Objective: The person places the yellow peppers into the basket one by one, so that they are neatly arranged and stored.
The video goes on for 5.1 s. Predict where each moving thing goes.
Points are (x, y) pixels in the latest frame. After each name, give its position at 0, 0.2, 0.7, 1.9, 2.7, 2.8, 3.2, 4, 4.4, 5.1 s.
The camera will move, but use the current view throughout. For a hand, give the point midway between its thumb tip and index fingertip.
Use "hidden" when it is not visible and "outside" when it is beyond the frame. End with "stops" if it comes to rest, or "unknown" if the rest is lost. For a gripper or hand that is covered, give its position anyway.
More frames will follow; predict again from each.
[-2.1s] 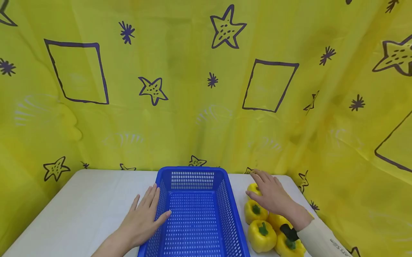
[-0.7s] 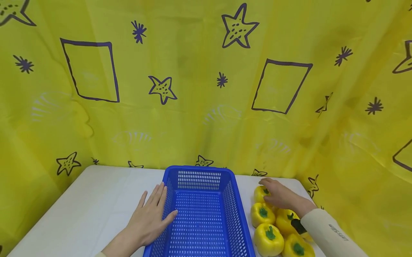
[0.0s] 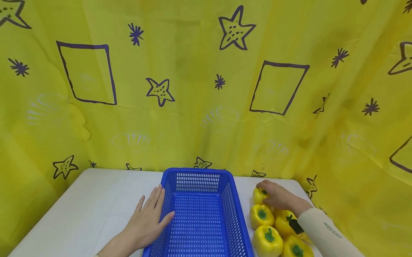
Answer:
yellow bell pepper: (261, 196) (260, 195) (260, 190) (249, 179) (230, 177) (227, 178) (220, 182) (210, 187) (206, 190) (198, 193)
right hand: (262, 195) (261, 195) (261, 188) (252, 177) (232, 176) (230, 177) (222, 180) (211, 185) (207, 188) (198, 191)

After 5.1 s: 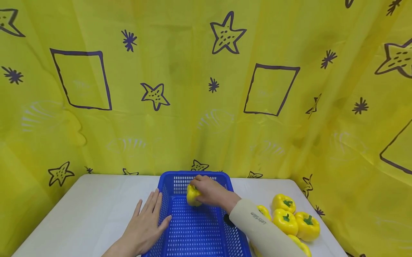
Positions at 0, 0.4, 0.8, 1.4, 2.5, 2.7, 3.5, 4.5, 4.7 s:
right hand: (195, 193) (191, 192) (191, 192) (192, 192) (205, 185) (212, 184) (227, 187) (250, 205) (251, 209)

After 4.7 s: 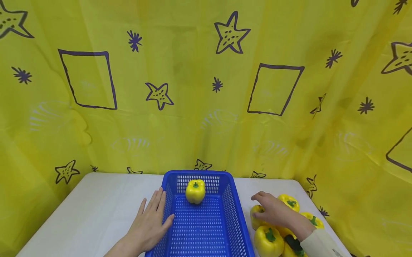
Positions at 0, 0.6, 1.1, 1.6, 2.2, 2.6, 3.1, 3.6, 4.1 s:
yellow bell pepper: (258, 216) (258, 216) (257, 214) (257, 212) (255, 205) (255, 199) (251, 192) (244, 184) (241, 179)
right hand: (255, 209) (256, 215) (256, 212) (257, 209) (255, 206) (254, 200) (252, 194) (246, 186) (237, 180)

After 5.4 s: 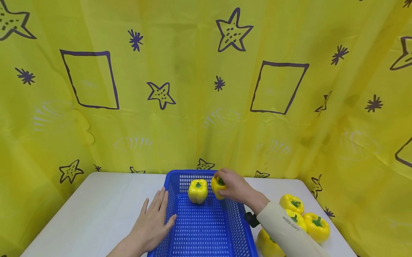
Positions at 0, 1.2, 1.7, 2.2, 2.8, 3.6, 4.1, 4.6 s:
yellow bell pepper: (220, 187) (216, 194) stops
right hand: (220, 186) (213, 191) (215, 191) (215, 190) (225, 185) (248, 184) (263, 189) (277, 192)

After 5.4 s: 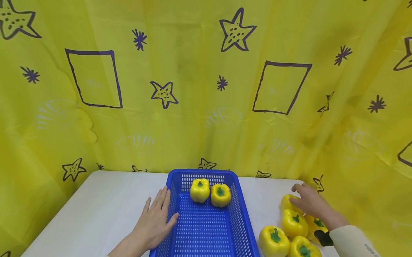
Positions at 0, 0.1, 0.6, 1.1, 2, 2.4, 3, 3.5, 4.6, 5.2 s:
yellow bell pepper: (289, 203) (289, 203) (287, 203) (286, 202) (277, 193) (268, 183) (254, 176) (243, 180) (225, 193) (216, 199)
right hand: (294, 197) (294, 199) (291, 201) (290, 200) (278, 188) (271, 186) (259, 184) (247, 185) (224, 194) (215, 200)

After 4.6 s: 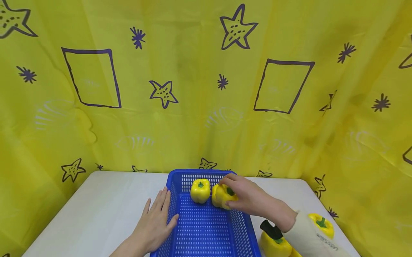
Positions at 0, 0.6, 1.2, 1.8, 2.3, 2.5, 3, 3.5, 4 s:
yellow bell pepper: (226, 196) (217, 201) (206, 207) (198, 211) (196, 212) (197, 213) (198, 213) stops
right hand: (225, 195) (216, 201) (203, 208) (196, 213) (195, 215) (195, 215) (197, 214) (210, 207) (224, 206)

